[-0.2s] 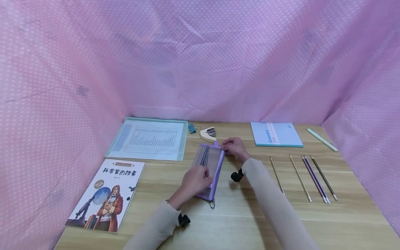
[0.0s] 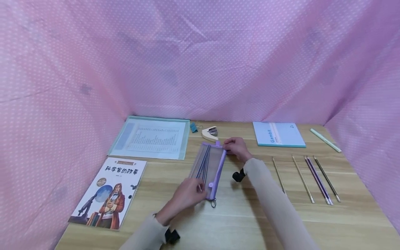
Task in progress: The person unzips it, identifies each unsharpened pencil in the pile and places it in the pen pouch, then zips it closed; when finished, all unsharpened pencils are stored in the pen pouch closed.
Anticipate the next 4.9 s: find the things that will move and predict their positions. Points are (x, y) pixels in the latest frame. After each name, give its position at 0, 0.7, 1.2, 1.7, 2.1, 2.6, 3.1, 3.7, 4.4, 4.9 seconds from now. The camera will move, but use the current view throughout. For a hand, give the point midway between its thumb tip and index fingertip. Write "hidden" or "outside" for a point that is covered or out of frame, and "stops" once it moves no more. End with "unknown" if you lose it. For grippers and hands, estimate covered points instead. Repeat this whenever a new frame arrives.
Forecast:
purple mesh pen pouch: (207, 171) (205, 169) (212, 165) (216, 161) stops
left hand: (206, 196) (204, 205) (192, 185) (191, 171) (191, 167) stops
right hand: (223, 146) (225, 147) (239, 157) (243, 165) (243, 166) (225, 169) (189, 182) (189, 180) (192, 180) (187, 179)

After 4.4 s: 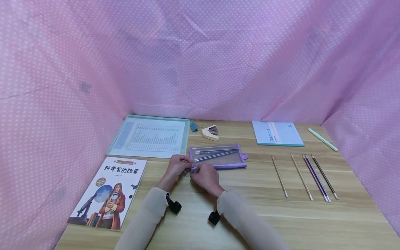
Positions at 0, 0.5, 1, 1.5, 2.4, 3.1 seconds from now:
right hand: (194, 180) (188, 179) (196, 182) (193, 177) (210, 174) unknown

